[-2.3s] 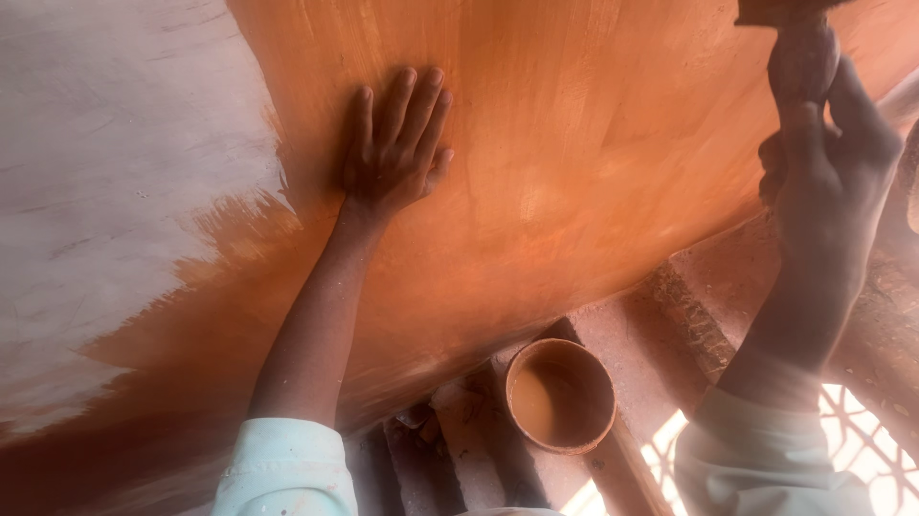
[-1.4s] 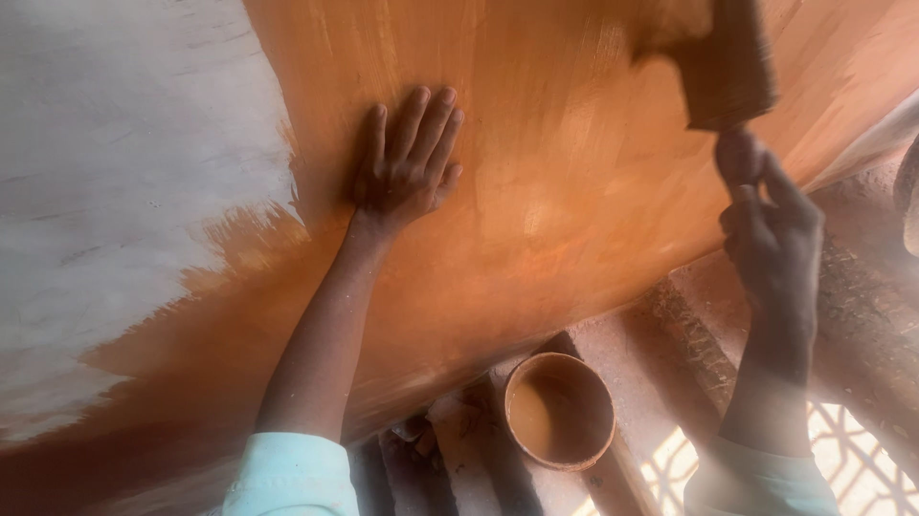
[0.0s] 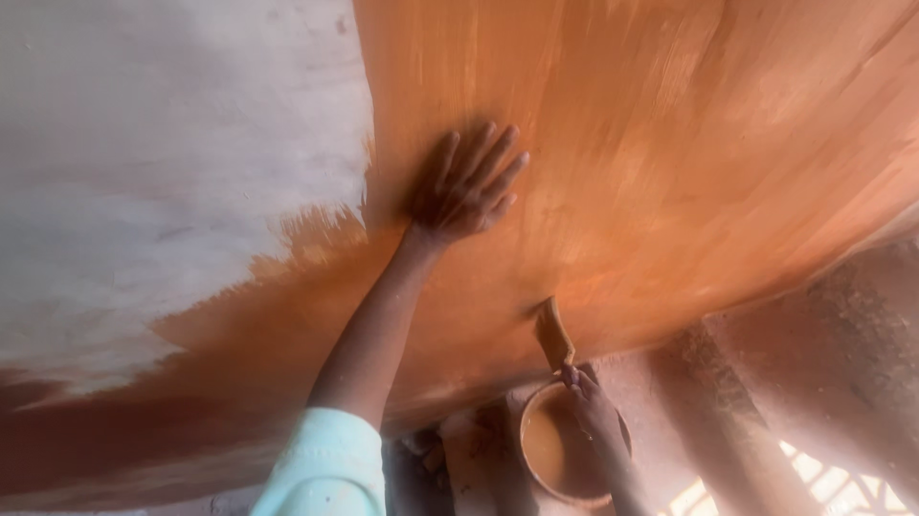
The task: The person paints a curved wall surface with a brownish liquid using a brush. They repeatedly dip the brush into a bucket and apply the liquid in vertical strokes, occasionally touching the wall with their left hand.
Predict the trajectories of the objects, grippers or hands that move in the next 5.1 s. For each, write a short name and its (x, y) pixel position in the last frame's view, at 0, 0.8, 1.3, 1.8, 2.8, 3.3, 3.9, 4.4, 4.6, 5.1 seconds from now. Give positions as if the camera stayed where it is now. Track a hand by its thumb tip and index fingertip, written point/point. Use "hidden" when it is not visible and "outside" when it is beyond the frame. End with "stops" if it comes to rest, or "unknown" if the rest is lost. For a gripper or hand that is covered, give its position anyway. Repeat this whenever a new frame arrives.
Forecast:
wide paintbrush with purple handle: (560, 351) (616, 233) (578, 226) (559, 277) (562, 408) (555, 435) (609, 420) (691, 393) (694, 390) (688, 370)
left hand: (512, 204)/(525, 161) (521, 172)/(510, 172) (438, 228)/(469, 197) (420, 187)/(483, 126) outside/(460, 482) outside/(462, 489) outside/(489, 490) outside/(471, 478) (499, 495)/(461, 449) (483, 325)/(478, 268)
right hand: (570, 377)/(567, 363) (632, 293)/(638, 266) (605, 267)/(599, 251) (585, 305)/(573, 284) (576, 429)/(574, 421) (567, 453)/(562, 439) (618, 444)/(614, 435) (691, 431)/(691, 403) (691, 441)/(695, 417) (685, 406)/(698, 385)

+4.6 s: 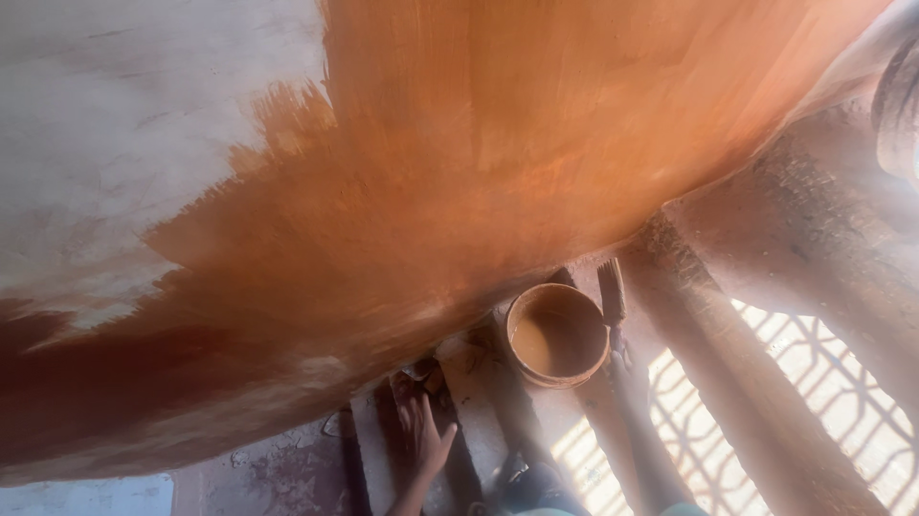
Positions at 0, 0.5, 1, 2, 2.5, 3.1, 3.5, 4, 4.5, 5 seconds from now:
wide paintbrush with purple handle: (615, 311) (605, 293) (485, 255) (470, 250) (572, 200) (537, 225) (501, 233) (573, 214) (444, 262) (572, 222)
left hand: (458, 423)/(422, 389) (424, 272)/(410, 219) (361, 230)/(364, 168) (362, 228)/(365, 170) (362, 226)/(366, 170) (359, 225)/(364, 173) (360, 225)/(366, 170) (356, 228)/(365, 169) (359, 220)/(364, 169) (345, 217)/(365, 170)
right hand: (612, 353)/(617, 334) (603, 322)/(614, 305) (508, 287)/(507, 263) (497, 269)/(492, 251) (571, 233)/(568, 234) (538, 251)/(535, 251) (505, 254)/(501, 258) (562, 232)/(554, 233) (460, 287)/(453, 280) (559, 234)/(545, 235)

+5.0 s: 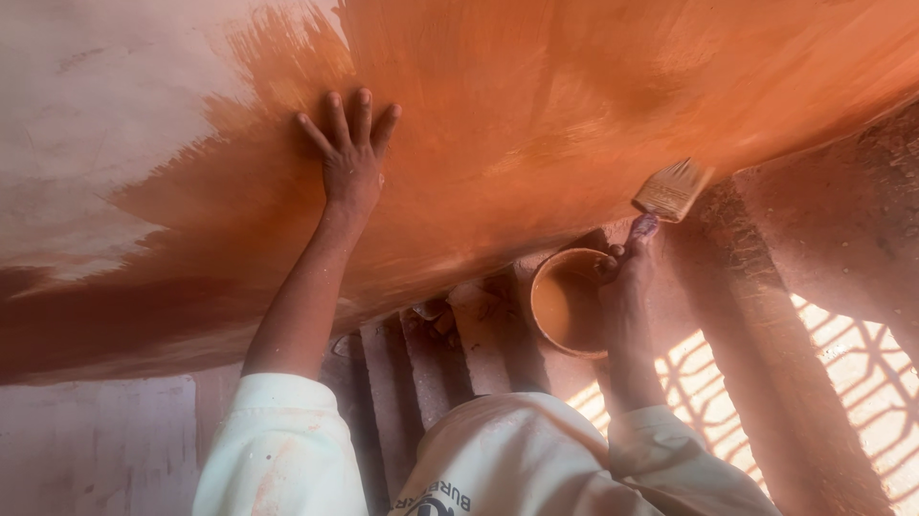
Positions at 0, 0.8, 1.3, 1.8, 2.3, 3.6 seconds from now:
wide paintbrush with purple handle: (661, 205) (604, 199) (392, 269) (629, 199) (461, 220) (613, 171)
right hand: (641, 221)/(617, 213) (600, 232)/(581, 231) (423, 289)/(410, 282) (589, 228)/(586, 228) (490, 247)/(486, 246) (602, 214)/(592, 213)

